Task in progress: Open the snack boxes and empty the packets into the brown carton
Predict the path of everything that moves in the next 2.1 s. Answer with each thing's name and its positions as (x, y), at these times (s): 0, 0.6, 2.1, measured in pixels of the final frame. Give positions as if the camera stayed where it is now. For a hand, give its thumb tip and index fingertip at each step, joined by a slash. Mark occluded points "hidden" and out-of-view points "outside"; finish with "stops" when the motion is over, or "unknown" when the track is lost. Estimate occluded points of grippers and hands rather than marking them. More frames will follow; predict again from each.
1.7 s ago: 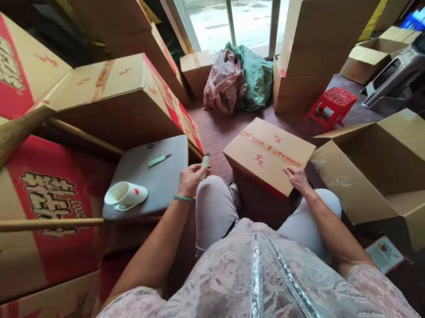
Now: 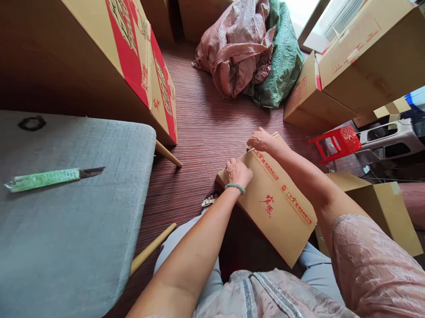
small knife with smooth pale handle: (250, 148) (250, 149) (274, 178)
left hand: (249, 169)/(242, 165) (242, 164)/(233, 161) (240, 171)/(238, 168)
right hand: (255, 145)/(252, 149) (249, 144)/(251, 151) (279, 181)/(277, 180)

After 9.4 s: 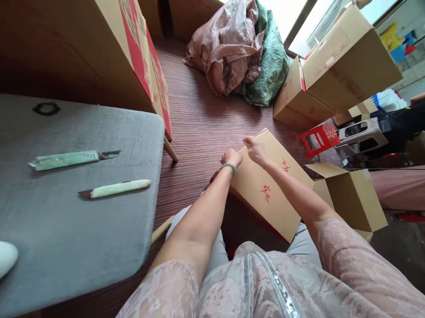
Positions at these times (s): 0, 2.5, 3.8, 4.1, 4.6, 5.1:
cardboard snack box with red printed tape: (272, 184) (274, 193) (267, 187) (271, 181) stops
left hand: (241, 155)/(236, 155) (214, 171)/(198, 156) (235, 197)/(227, 186) (249, 172)/(236, 160) (253, 176)/(247, 164) (248, 180)/(244, 168)
right hand: (237, 145)/(231, 141) (268, 249)/(254, 225) (250, 242)/(250, 222) (260, 223)/(250, 215) (266, 205)/(262, 193) (291, 150)/(288, 155)

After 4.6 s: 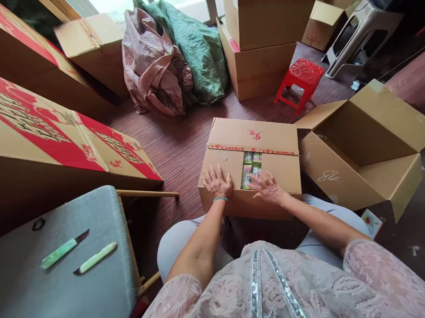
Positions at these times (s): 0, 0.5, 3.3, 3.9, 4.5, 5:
left hand: (228, 174)/(218, 166) (226, 181)/(219, 171) (248, 153)/(251, 152) (246, 154)/(249, 152) (279, 160)/(285, 163) (287, 149)/(290, 150)
right hand: (255, 193)/(245, 184) (261, 121)/(264, 127) (291, 158)/(292, 164) (293, 151)/(294, 159) (288, 152)/(292, 161) (293, 141)/(300, 149)

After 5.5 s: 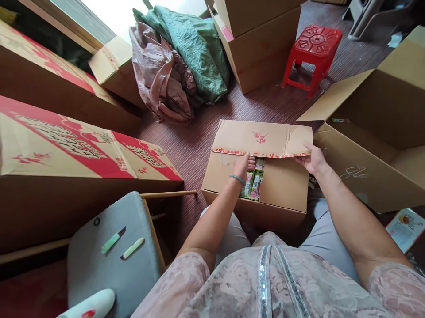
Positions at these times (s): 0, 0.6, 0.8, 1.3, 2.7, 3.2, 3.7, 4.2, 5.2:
cardboard snack box with red printed tape: (258, 170) (257, 169) (258, 168) (259, 169) (254, 164) (252, 168) (253, 166) (249, 166) (247, 167)
left hand: (249, 153)/(254, 157) (236, 154)/(234, 152) (244, 163)/(228, 155) (248, 163)/(235, 154) unknown
right hand: (301, 144)/(298, 147) (262, 146)/(258, 153) (262, 146)/(258, 149) (255, 140)/(253, 144) (249, 129)/(250, 144) (227, 153)/(236, 163) (217, 143)/(219, 146) (204, 144)/(215, 145) (202, 144)/(216, 142)

